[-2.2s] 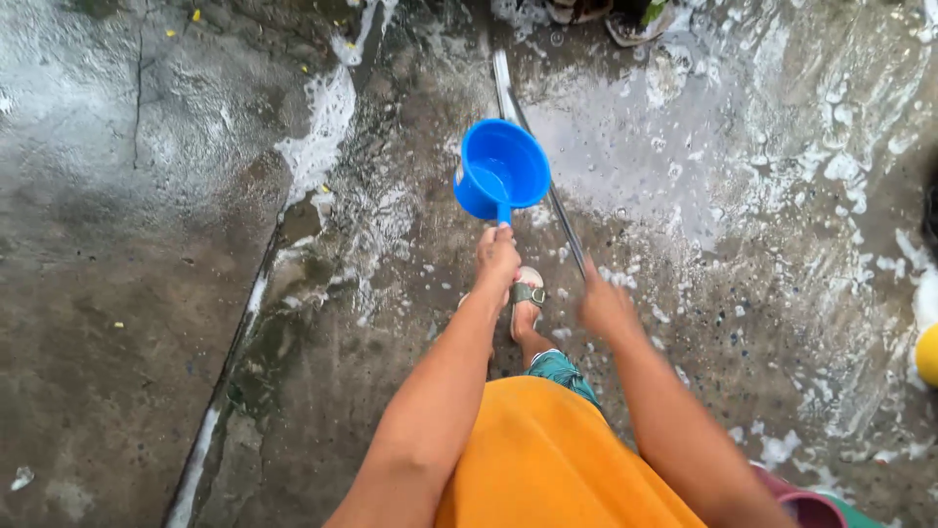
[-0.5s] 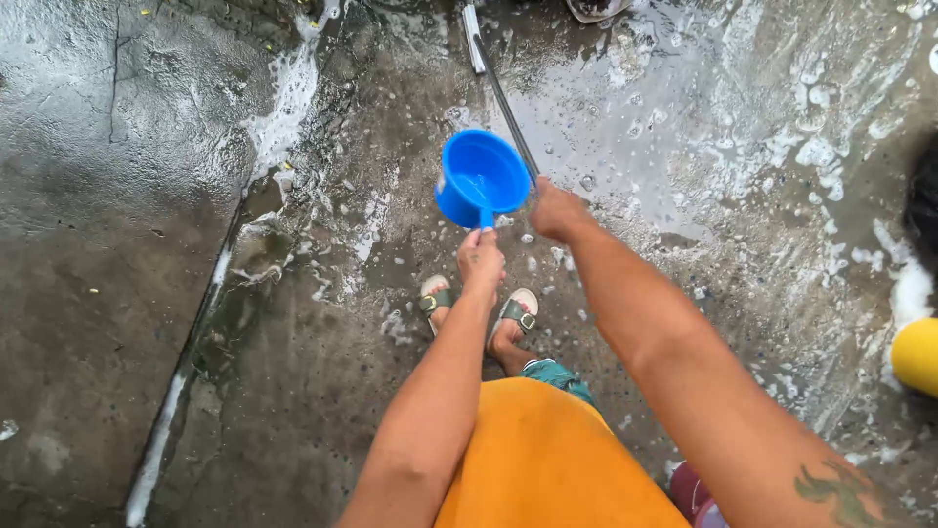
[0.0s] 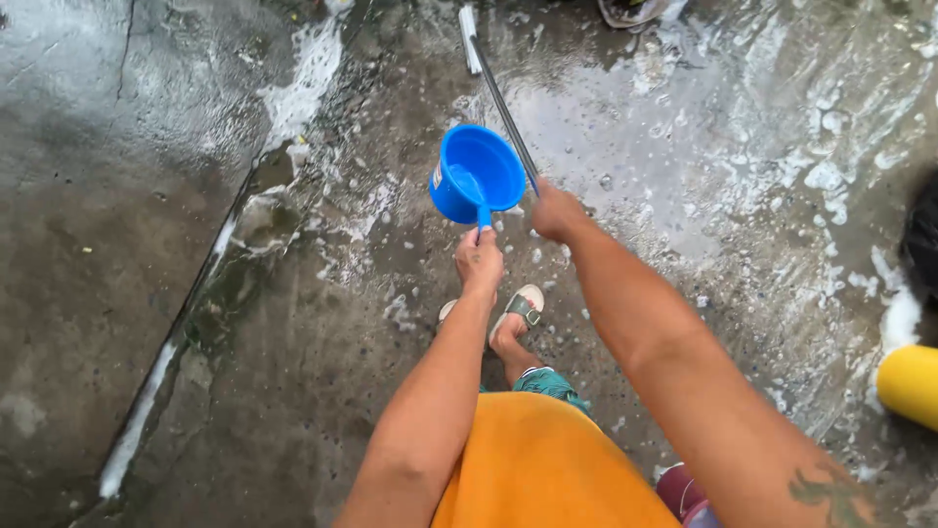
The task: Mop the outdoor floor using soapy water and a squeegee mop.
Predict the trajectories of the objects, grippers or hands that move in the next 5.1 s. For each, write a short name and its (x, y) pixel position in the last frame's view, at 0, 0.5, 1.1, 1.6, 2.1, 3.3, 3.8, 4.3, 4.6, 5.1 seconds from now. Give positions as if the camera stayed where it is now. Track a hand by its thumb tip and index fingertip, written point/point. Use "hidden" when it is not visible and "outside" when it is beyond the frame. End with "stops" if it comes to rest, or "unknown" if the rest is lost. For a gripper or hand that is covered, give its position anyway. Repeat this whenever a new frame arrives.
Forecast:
blue plastic water dipper: (478, 175) (455, 172) (436, 179) (447, 171) (501, 182) (555, 208) (576, 215) (599, 219) (594, 225) (624, 217)
squeegee mop with metal handle: (501, 106) (481, 113) (452, 134) (457, 141) (528, 128) (594, 159) (627, 177) (650, 190) (647, 209) (642, 266)
left hand: (488, 226)/(494, 231) (475, 224)/(483, 226) (463, 228)/(467, 229) (466, 235)/(470, 238) (497, 244)/(499, 247) (546, 265)/(545, 269) (560, 266)/(560, 271) (572, 275)/(572, 279) (577, 267)/(575, 275) (609, 258)/(601, 269)
right hand: (548, 215)/(546, 191) (542, 218)/(539, 195) (518, 236)/(516, 200) (533, 237)/(530, 210) (570, 227)/(575, 203) (599, 273)/(608, 252) (612, 279)/(628, 260) (631, 297)/(644, 272) (639, 275)/(642, 262) (631, 356)/(638, 343)

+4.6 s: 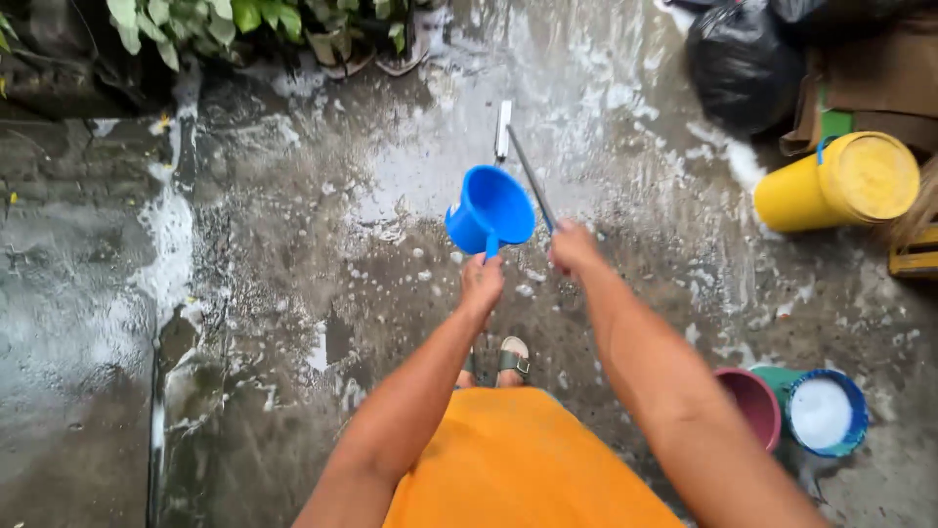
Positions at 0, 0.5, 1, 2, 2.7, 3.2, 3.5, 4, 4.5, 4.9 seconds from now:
blue plastic water dipper: (491, 213) (510, 194) (506, 185) (522, 196) (543, 200) (560, 215) (566, 226) (576, 232) (574, 242) (589, 241)
squeegee mop with metal handle: (531, 176) (554, 224) (533, 135) (548, 154) (569, 197) (585, 196) (590, 168) (600, 186) (610, 203) (633, 262)
left hand: (497, 254)/(500, 261) (517, 233)/(518, 245) (510, 234)/(498, 227) (527, 242)/(513, 228) (547, 250)/(536, 240) (559, 269)/(547, 257) (568, 275)/(554, 262) (578, 283)/(568, 269) (579, 284)/(567, 275) (587, 293)/(584, 288)
right hand: (555, 233)/(553, 221) (587, 302)/(588, 288) (555, 210)/(565, 195) (579, 231)/(577, 233) (607, 301)/(602, 287) (621, 297)/(619, 284) (616, 266)/(621, 247) (631, 277)/(628, 268) (644, 300)/(641, 277) (677, 369)/(676, 345)

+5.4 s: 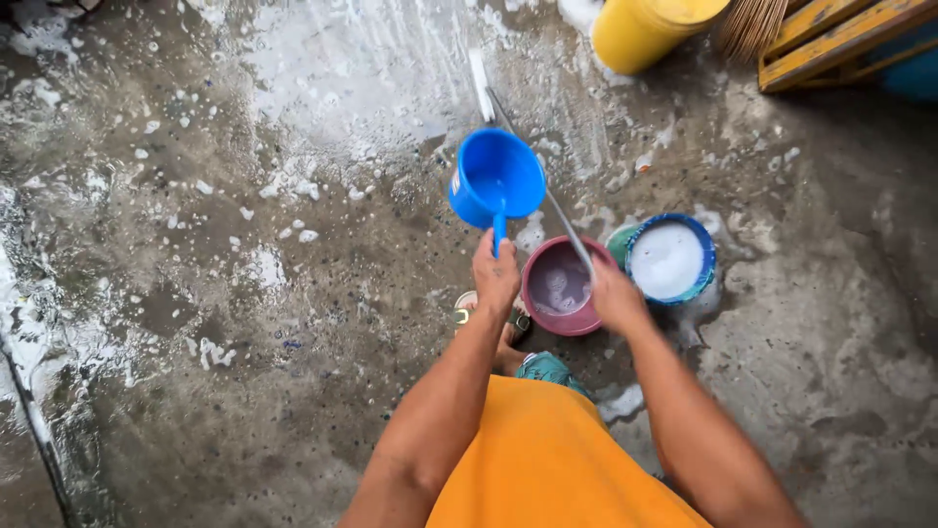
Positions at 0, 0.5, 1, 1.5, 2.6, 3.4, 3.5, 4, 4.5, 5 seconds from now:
blue plastic water dipper: (497, 179) (511, 188) (527, 196) (569, 241) (593, 242) (576, 226) (559, 212) (474, 147) (414, 85) outside
squeegee mop with metal handle: (541, 176) (551, 173) (547, 161) (560, 145) (608, 137) (562, 124) (546, 114) (465, 84) (441, 37) outside
left hand: (504, 241)/(503, 231) (517, 250)/(509, 238) (533, 265)/(525, 256) (574, 296)/(570, 290) (598, 275)/(589, 273) (579, 277)/(582, 279) (562, 268)/(567, 264) (484, 204)/(491, 212) (437, 145)/(439, 138) (398, 41)/(405, 49)
right hand: (597, 276)/(595, 254) (608, 290)/(608, 256) (614, 273)/(611, 251) (630, 229)/(628, 208) (676, 241)/(684, 244) (645, 198)/(646, 201) (630, 189)/(628, 188) (527, 163)/(521, 158) (490, 115)/(494, 109) (445, 42)/(454, 12)

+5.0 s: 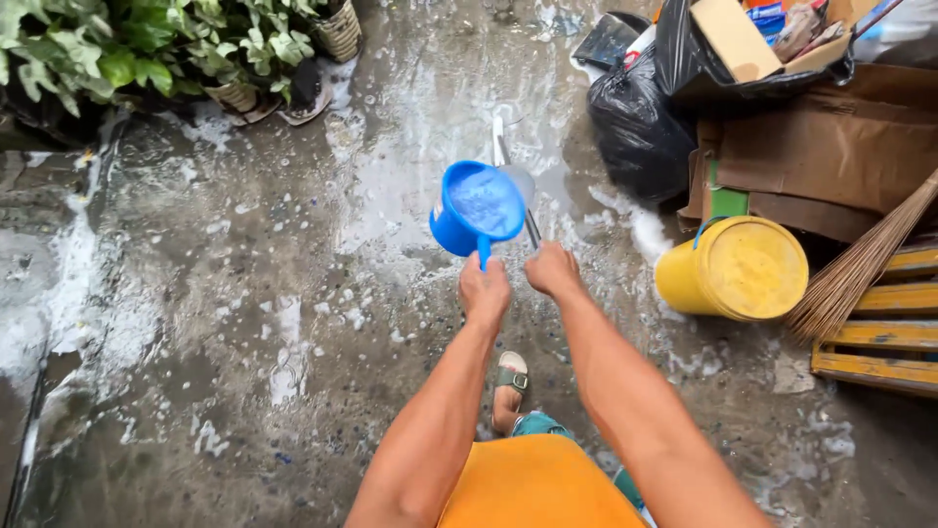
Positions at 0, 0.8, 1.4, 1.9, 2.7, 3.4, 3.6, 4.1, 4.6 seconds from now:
blue plastic water dipper: (478, 210) (454, 147) (451, 148) (444, 125) (432, 109) (425, 107) (432, 88) (478, 90) (487, 88)
squeegee mop with metal handle: (519, 191) (507, 179) (495, 159) (496, 134) (479, 129) (446, 74) (458, 75) (495, 84) (527, 90)
left hand: (495, 258)/(496, 264) (472, 196)/(467, 194) (459, 178)/(461, 184) (465, 169)/(458, 164) (447, 158)/(447, 148) (439, 151)/(438, 144) (443, 145)/(438, 134) (482, 135)/(482, 135) (494, 138)/(493, 137)
right hand: (528, 260)/(543, 240) (536, 254)/(537, 250) (527, 248)/(528, 233) (521, 220)/(527, 199) (513, 220)/(514, 203) (490, 165)/(489, 153) (496, 174)/(496, 161) (532, 176)/(532, 165) (551, 193)/(560, 168)

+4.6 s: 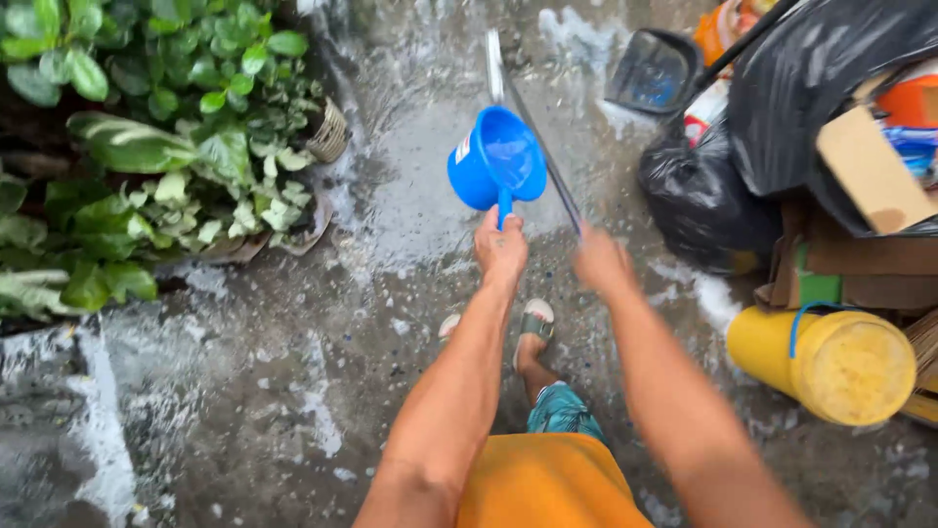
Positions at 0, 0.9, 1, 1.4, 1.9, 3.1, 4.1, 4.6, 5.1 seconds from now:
blue plastic water dipper: (497, 160) (505, 151) (507, 154) (501, 158) (517, 160) (525, 241) (558, 273) (557, 280) (561, 292)
squeegee mop with metal handle: (536, 139) (545, 135) (556, 184) (548, 184) (554, 207) (543, 202) (601, 202) (584, 210) (597, 219)
left hand: (514, 217)/(511, 212) (514, 214)/(514, 209) (516, 217)/(516, 213) (522, 226)/(516, 206) (531, 243)/(524, 215) (528, 301)/(520, 287) (556, 339)/(547, 325) (555, 344)/(550, 329) (559, 352)/(556, 339)
right hand: (580, 254)/(585, 221) (578, 255)/(583, 230) (595, 322)/(596, 281) (577, 328)/(581, 280) (592, 336)/(588, 292) (580, 296)/(584, 287) (622, 289)/(625, 268) (620, 308)/(623, 281) (617, 316)/(620, 296)

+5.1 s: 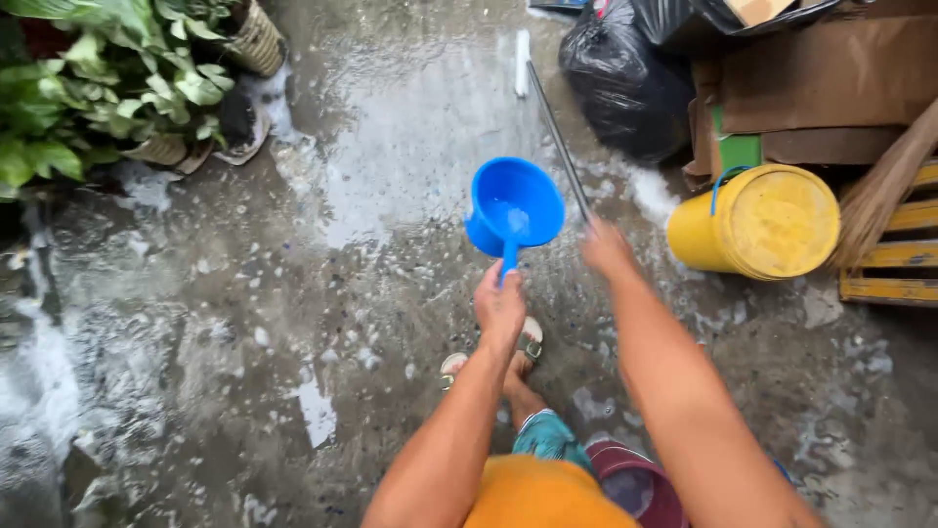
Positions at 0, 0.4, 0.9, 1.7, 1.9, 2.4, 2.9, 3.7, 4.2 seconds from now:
blue plastic water dipper: (514, 208) (509, 217) (523, 216) (540, 241) (543, 241) (521, 248) (514, 246) (494, 262) (495, 177)
squeegee mop with metal handle: (555, 136) (555, 249) (575, 235) (574, 177) (582, 234) (580, 214) (557, 198) (550, 256) (552, 255)
left hand: (516, 268)/(515, 257) (512, 280)/(505, 268) (522, 281)/(515, 270) (536, 295)/(529, 281) (538, 295)/(533, 280) (519, 296)/(515, 285) (516, 302)/(511, 288) (510, 310)/(502, 299) (511, 260)/(498, 230)
right hand: (583, 235)/(586, 215) (615, 370)/(611, 324) (638, 371)/(638, 339) (606, 271)/(612, 254) (617, 369)/(624, 342) (622, 349)/(627, 314) (597, 322)/(598, 283) (627, 380)/(622, 341) (616, 385)/(615, 358)

